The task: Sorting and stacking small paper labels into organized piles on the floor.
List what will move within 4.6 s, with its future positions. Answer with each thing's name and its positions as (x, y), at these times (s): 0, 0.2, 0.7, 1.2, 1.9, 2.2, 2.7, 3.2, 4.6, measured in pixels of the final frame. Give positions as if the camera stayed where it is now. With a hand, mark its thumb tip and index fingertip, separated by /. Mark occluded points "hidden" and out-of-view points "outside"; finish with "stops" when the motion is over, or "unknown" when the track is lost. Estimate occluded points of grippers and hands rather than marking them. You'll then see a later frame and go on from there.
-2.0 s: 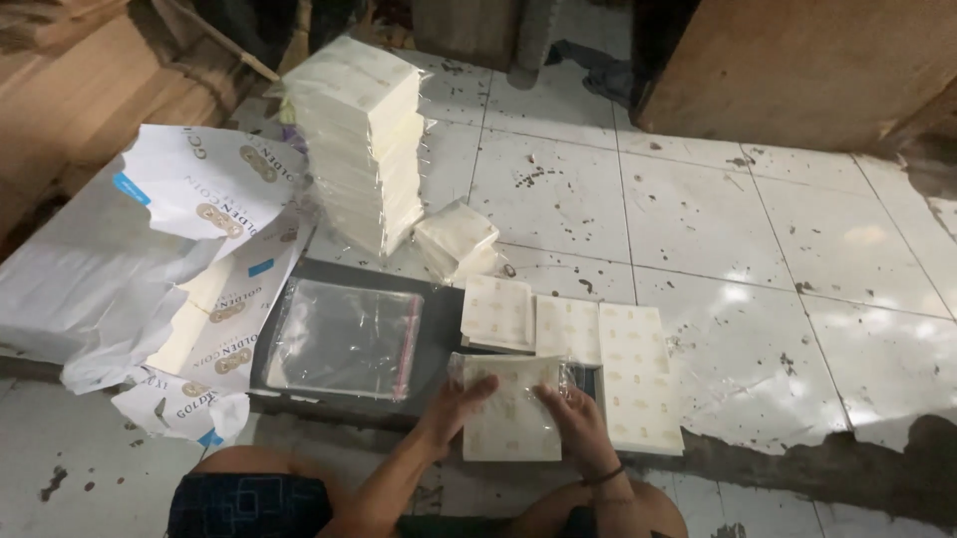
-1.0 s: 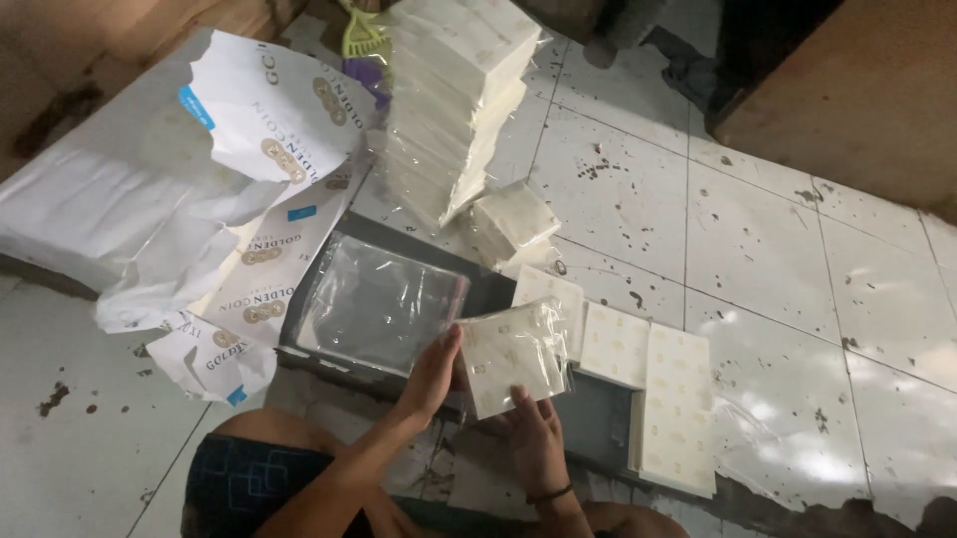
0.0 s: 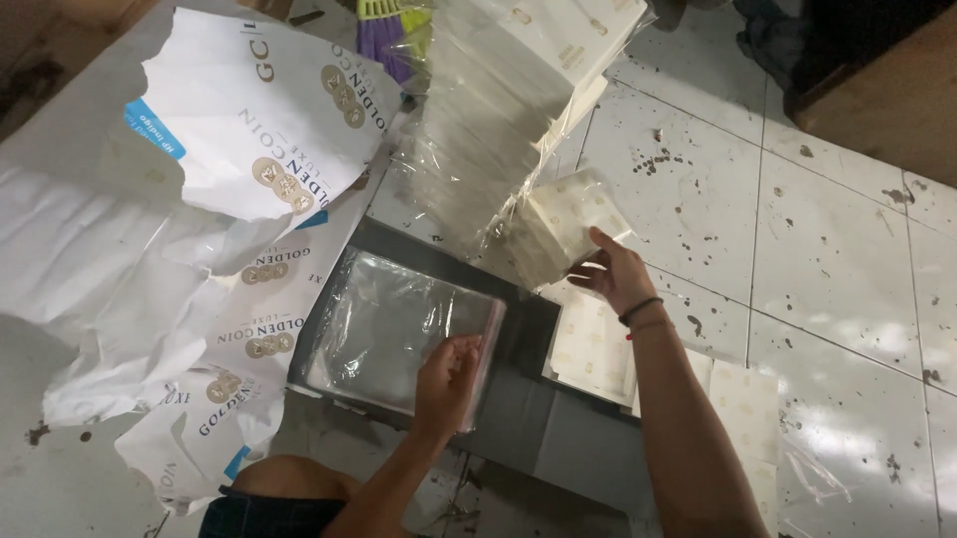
clear plastic bag: (404, 336) (404, 336) (402, 340) (408, 346) (405, 350) (413, 346) (458, 363) (483, 362) (545, 377)
left hand: (474, 350)/(480, 339) (482, 361)/(477, 336) (472, 374)/(471, 350) (450, 368)/(445, 362) (450, 372)/(448, 368) (438, 363)/(433, 356) (453, 375)/(443, 361) (500, 411)/(496, 381) (484, 422)/(481, 397)
right hand: (588, 234)/(579, 248) (588, 235)/(584, 252) (496, 383)/(498, 373) (455, 385)/(480, 358) (438, 408)/(440, 387) (475, 379)/(480, 376) (511, 385)/(510, 392) (515, 392)/(531, 413) (582, 396)/(590, 389)

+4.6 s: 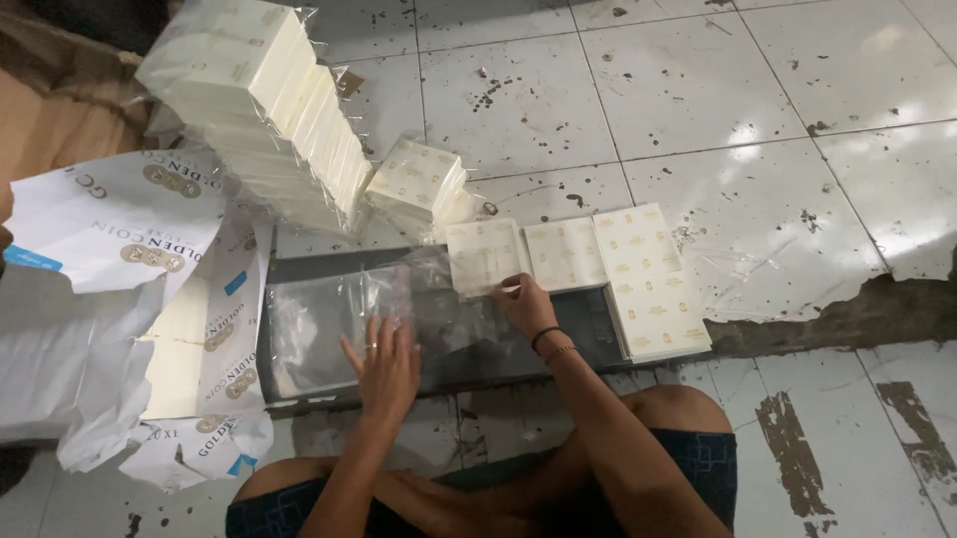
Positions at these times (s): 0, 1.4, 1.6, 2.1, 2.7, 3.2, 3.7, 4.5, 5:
clear plastic bag: (461, 294) (476, 322) (480, 321) (473, 325) stops
stack of gold-printed paper labels: (659, 315) (659, 315) (659, 315) (659, 315) (662, 318) (673, 313) (668, 318) (642, 314) (634, 299)
left hand: (417, 347)/(407, 331) (451, 350)/(429, 328) (502, 352)/(478, 319) (496, 339)/(484, 315) (639, 294)/(612, 312) (671, 301)/(625, 304) (679, 320)/(639, 293) (644, 337)/(618, 289) (641, 316)/(612, 278)
right hand: (492, 292)/(503, 285) (515, 345)/(509, 347) (513, 347)/(503, 343) (667, 297)/(674, 281) (683, 303)/(690, 311) (683, 312)/(694, 307) (700, 333)/(707, 307) (651, 317)/(658, 277) (648, 317)/(653, 283)

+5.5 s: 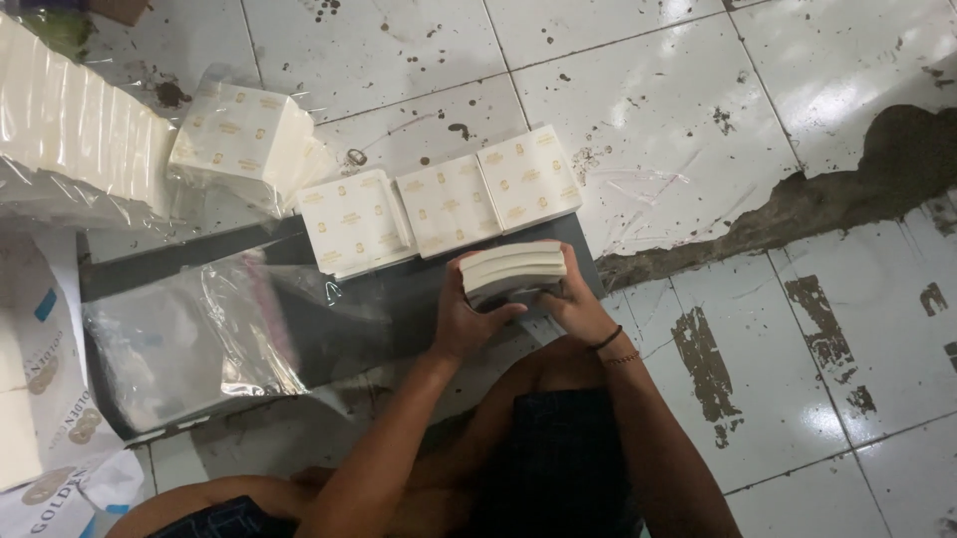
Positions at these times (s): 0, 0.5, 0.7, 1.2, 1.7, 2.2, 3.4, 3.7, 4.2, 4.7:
stack of gold-printed paper labels: (513, 272) (508, 270) (511, 264) (507, 261) (523, 298) (506, 304) (505, 299) (503, 300) (508, 299) (520, 294)
left hand: (524, 307)/(481, 259) (525, 294)/(489, 262) (520, 285)/(488, 262) (514, 264)/(490, 248) (451, 285)/(448, 275) (451, 290)/(449, 289) (448, 277)/(441, 278) (457, 284)/(450, 283) (472, 310)/(454, 307) (489, 332)/(469, 335)
right hand: (537, 291)/(543, 247) (539, 308)/(521, 254) (557, 293)/(557, 226) (519, 277)/(521, 230) (540, 280)/(530, 280) (528, 280)/(527, 264) (537, 276)/(530, 253) (544, 260)/(523, 259) (509, 285)/(519, 277) (526, 279)/(533, 265)

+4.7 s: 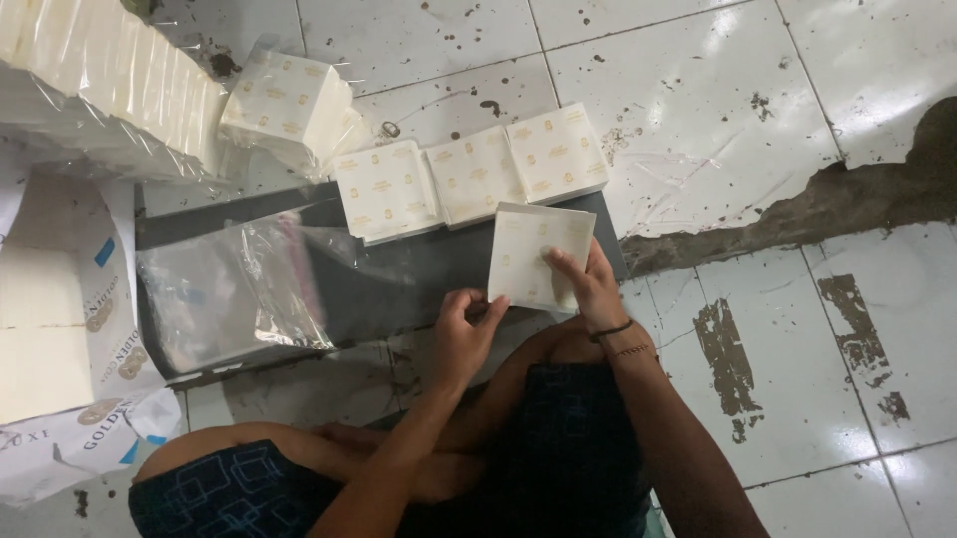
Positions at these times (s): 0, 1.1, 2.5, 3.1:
stack of gold-printed paper labels: (540, 259) (519, 229) (520, 245) (520, 239)
left hand: (507, 297)/(488, 301) (513, 238)/(487, 214) (526, 255)/(497, 231) (530, 256)/(501, 230)
right hand: (546, 245)/(554, 234) (534, 240)/(545, 210) (557, 274)/(561, 197) (558, 263)/(556, 232)

